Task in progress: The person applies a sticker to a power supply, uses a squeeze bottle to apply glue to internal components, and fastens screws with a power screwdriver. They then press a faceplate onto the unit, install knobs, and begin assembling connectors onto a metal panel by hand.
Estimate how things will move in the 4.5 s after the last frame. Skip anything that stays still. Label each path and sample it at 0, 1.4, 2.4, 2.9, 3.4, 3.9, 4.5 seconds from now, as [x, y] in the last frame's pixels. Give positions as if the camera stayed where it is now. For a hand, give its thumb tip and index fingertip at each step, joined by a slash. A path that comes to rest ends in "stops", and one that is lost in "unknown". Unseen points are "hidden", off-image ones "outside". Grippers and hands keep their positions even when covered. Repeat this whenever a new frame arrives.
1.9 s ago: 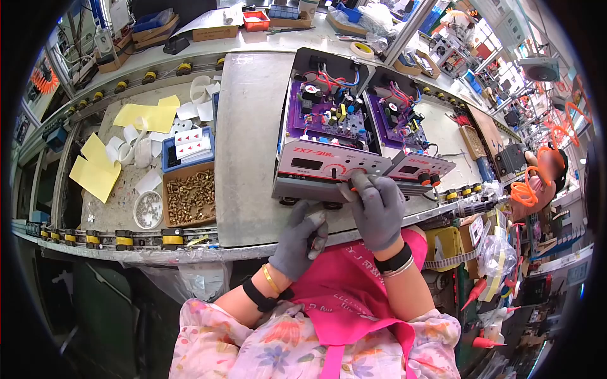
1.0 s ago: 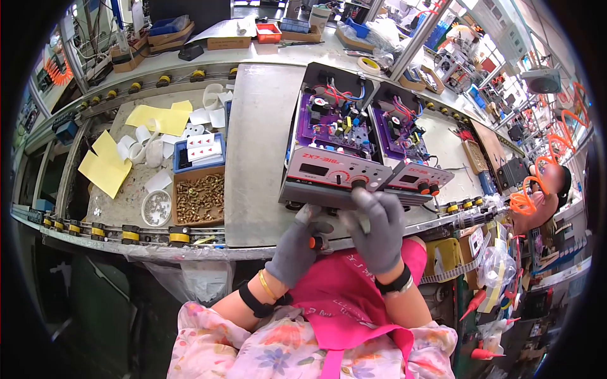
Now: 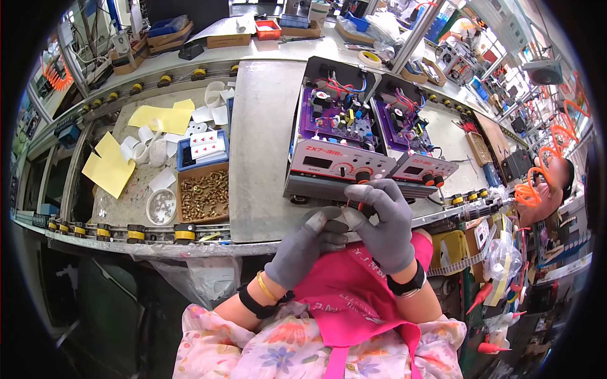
black knob with orange cap: [356, 205] [353, 186] [347, 180] stops
left hand: [318, 214]/[338, 211] [330, 227]/[324, 205] [332, 218]/[332, 199] [333, 219]/[331, 199] [338, 223]/[336, 203] [337, 223]/[334, 199] [343, 223]/[338, 204]
right hand: [351, 210]/[352, 192] [350, 196]/[355, 177] [342, 190]/[337, 168] [346, 183]/[377, 144] [357, 187]/[380, 147] [430, 182]/[454, 158] [442, 187]/[443, 183]

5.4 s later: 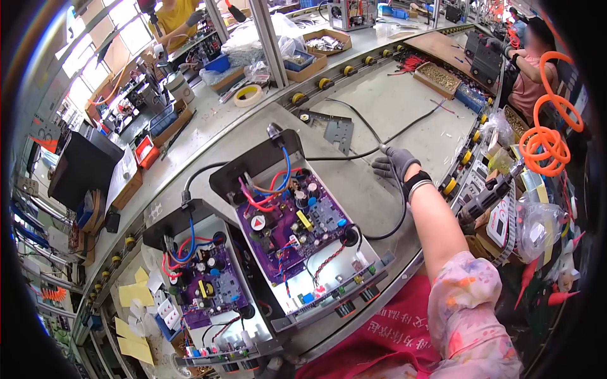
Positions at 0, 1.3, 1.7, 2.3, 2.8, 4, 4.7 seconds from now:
open power supply with purple circuit board: [207, 289] [207, 289] [207, 289] [207, 289] [197, 259] [173, 274] [173, 274]
open power supply with purple circuit board: [299, 232] [299, 232] [299, 232] [299, 232] [274, 205] [285, 180] [285, 180]
pair of black power cables: [382, 148] [388, 105] [283, 225] [243, 187] stops
large grey conveyor pallet: [270, 308] [270, 308] [270, 308] [270, 308] [270, 308] [227, 311] outside
left hand: [279, 358]/[274, 343] [278, 355]/[277, 339] [283, 360]/[276, 345] [266, 370]/[252, 360] [258, 327]/[233, 313] outside outside
right hand: [383, 143]/[381, 153] [375, 99]/[375, 53] [336, 243]/[285, 256] [387, 291]/[402, 236] [321, 267]/[348, 218] [378, 220]/[391, 220] [228, 373]/[242, 368]

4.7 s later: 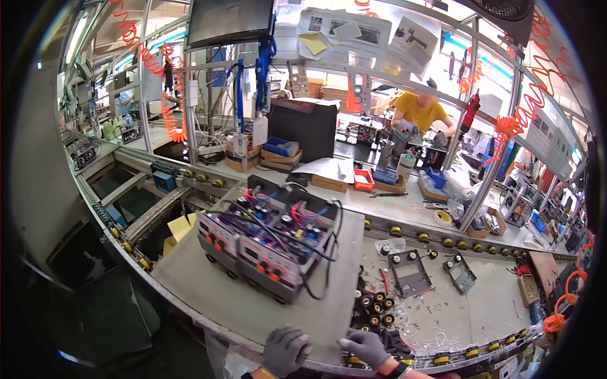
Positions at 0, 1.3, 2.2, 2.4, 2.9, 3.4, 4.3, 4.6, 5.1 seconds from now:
left hand: [311, 346]/[307, 337] [365, 370]/[371, 359] [383, 370]/[383, 359] [381, 368]/[382, 359] [483, 370]/[485, 364] unknown
right hand: [342, 342]/[343, 348] [421, 353]/[425, 352] [421, 355]/[424, 356] [421, 355]/[426, 353] [481, 367]/[482, 358] unknown

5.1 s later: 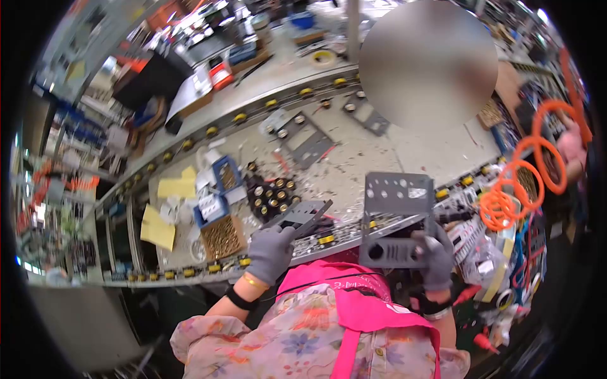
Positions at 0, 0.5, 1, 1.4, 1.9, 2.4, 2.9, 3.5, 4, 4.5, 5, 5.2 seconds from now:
grey perforated metal panel: [299, 220] [278, 238] [280, 242] [281, 243] [282, 241] [275, 248] [270, 241] [270, 241] [270, 241] [270, 241] [269, 245] [273, 242]
grey perforated metal panel: [398, 220] [349, 209] [329, 194] [331, 186] stops
black and brass socket connector: hidden [291, 199] [291, 199] [293, 201] [294, 206] [288, 217] [261, 292] [250, 276] [255, 261] [258, 251] [244, 268] [249, 286]
left hand: [291, 242]/[292, 236] [286, 261]/[284, 257] [294, 267]/[292, 257] [294, 268]/[289, 265] [299, 266]/[296, 261] [285, 278]/[281, 267] [264, 296]/[261, 290] [249, 277]/[255, 270] [243, 257]/[257, 252] [245, 251]/[261, 245] [234, 268]/[246, 263] [238, 284]/[251, 281]
right hand: [430, 240]/[425, 226] [362, 220]/[361, 209] [327, 212]/[323, 197] [296, 207]/[295, 193] [306, 214]/[295, 204] [291, 221]/[285, 209] [269, 296]/[261, 280] [257, 278]/[253, 266] [276, 238]/[269, 224] [267, 257]/[262, 241] [263, 252]/[264, 246] [269, 262]/[270, 255]

